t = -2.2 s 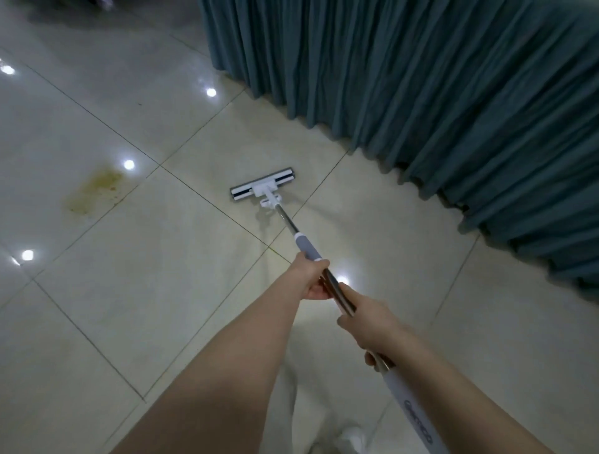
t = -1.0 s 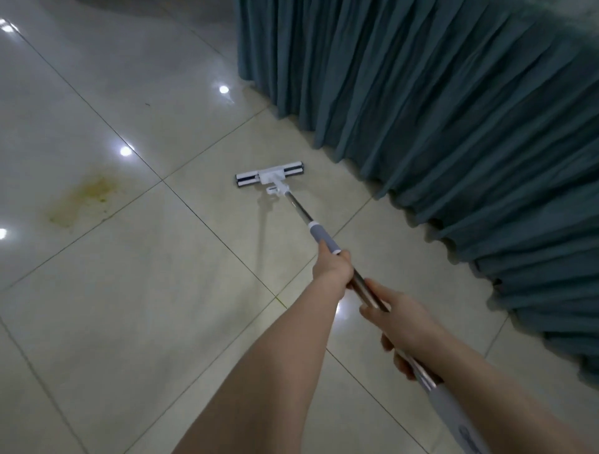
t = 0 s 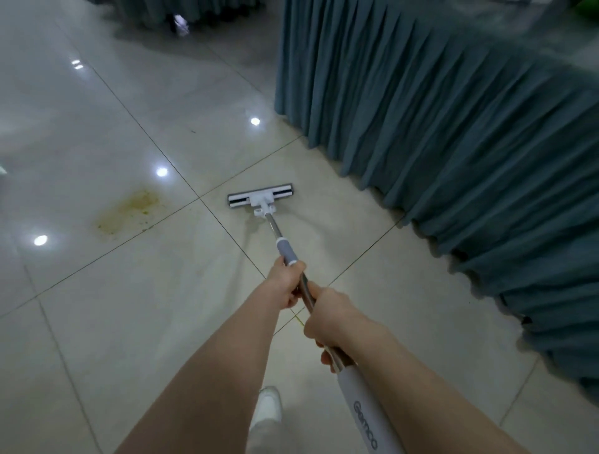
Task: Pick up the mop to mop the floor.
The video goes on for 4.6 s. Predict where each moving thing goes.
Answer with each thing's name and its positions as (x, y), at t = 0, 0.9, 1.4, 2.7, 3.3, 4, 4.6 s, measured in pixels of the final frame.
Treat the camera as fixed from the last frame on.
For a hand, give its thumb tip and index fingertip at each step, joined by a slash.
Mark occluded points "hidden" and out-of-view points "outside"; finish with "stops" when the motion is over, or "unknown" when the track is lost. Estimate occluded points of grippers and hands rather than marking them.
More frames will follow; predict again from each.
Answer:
white mop with metal handle: (286, 251) (335, 410) (225, 252) (28, 120) (45, 188) (69, 264) (14, 165)
left hand: (302, 267)/(299, 266) (361, 405)/(332, 405) (271, 261)/(251, 267) (68, 139)/(55, 144) (79, 201)/(77, 205) (111, 273)/(112, 276) (50, 172)/(53, 180)
right hand: (319, 321)/(304, 292) outside (283, 354)/(249, 301) (35, 134)/(24, 121) (48, 211)/(52, 208) (63, 310)/(60, 295) (6, 195)/(15, 182)

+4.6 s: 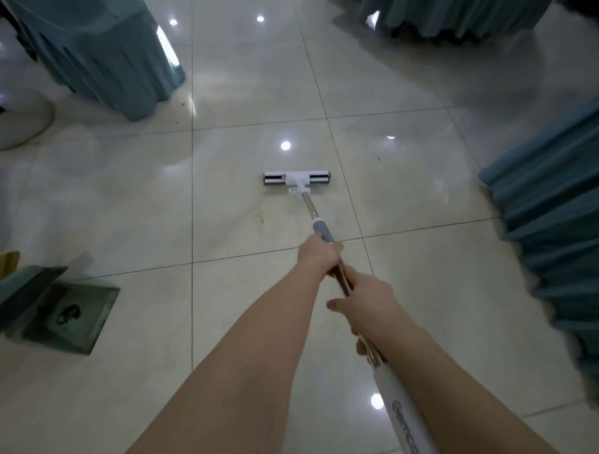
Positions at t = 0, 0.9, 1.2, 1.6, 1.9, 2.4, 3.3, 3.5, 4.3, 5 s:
white mop with metal handle: (322, 230) (319, 381) outside outside (408, 448) (412, 327) outside outside (431, 451) outside
left hand: (339, 242)/(327, 240) (328, 379)/(319, 373) outside outside (409, 452)/(378, 419) (410, 337)/(384, 317) outside outside outside/(398, 413) outside
right hand: (335, 300)/(334, 272) outside/(341, 448) outside outside outside (458, 436)/(448, 415) unknown

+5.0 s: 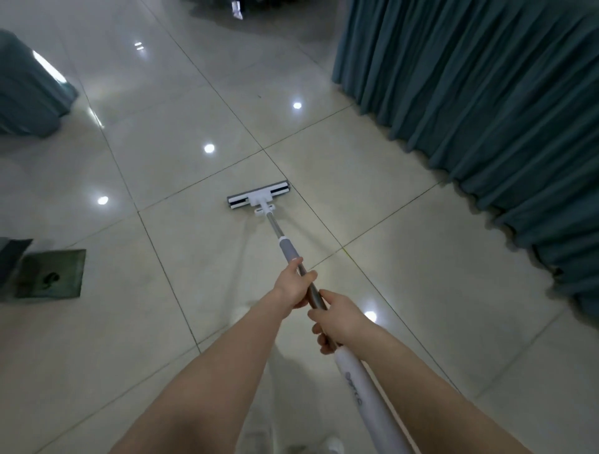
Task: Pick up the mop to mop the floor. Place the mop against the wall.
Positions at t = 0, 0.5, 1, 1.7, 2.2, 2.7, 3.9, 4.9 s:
white mop with metal handle: (289, 250) (289, 301) (254, 410) (281, 249) outside outside outside hidden
left hand: (315, 272)/(304, 259) (330, 348)/(312, 314) outside/(318, 444) (299, 309)/(301, 253) outside outside outside unknown
right hand: (316, 311)/(307, 303) (333, 441)/(312, 397) outside unknown

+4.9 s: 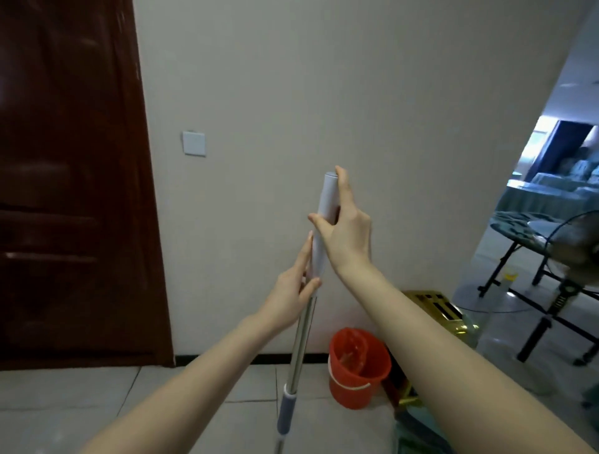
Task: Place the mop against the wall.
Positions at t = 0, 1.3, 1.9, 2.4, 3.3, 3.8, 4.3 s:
white mop with metal handle: (298, 356) (228, 243) (228, 253) (221, 258) stops
green broom and dustpan set: (426, 426) (426, 426) (426, 426) (426, 426) (426, 426) (467, 325) (465, 325)
left hand: (319, 275)/(308, 229) (227, 189)/(219, 166) (226, 194)/(220, 178) (304, 238)/(309, 235) (472, 307)/(473, 293) (493, 325)/(490, 318) (481, 330)/(480, 329)
right hand: (312, 213)/(341, 167) (221, 158)/(226, 138) (226, 167)/(232, 163) (318, 217)/(320, 215) (499, 292)/(514, 288) (496, 292)/(503, 290) (488, 289)/(495, 287)

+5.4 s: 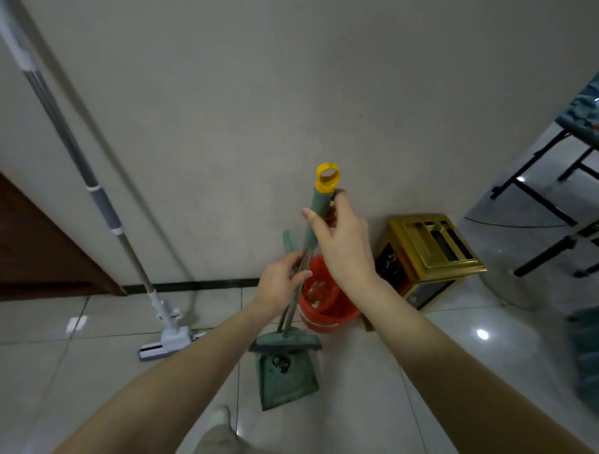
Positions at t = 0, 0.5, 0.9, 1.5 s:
green broom and dustpan set: (286, 335) (220, 249) (211, 227) (213, 232)
left hand: (313, 271)/(310, 258) (247, 223)/(250, 216) (235, 208)/(239, 202) (241, 210)/(241, 207)
right hand: (305, 208)/(321, 200) (223, 167)/(235, 167) (216, 156)/(224, 153) (220, 159)/(231, 155)

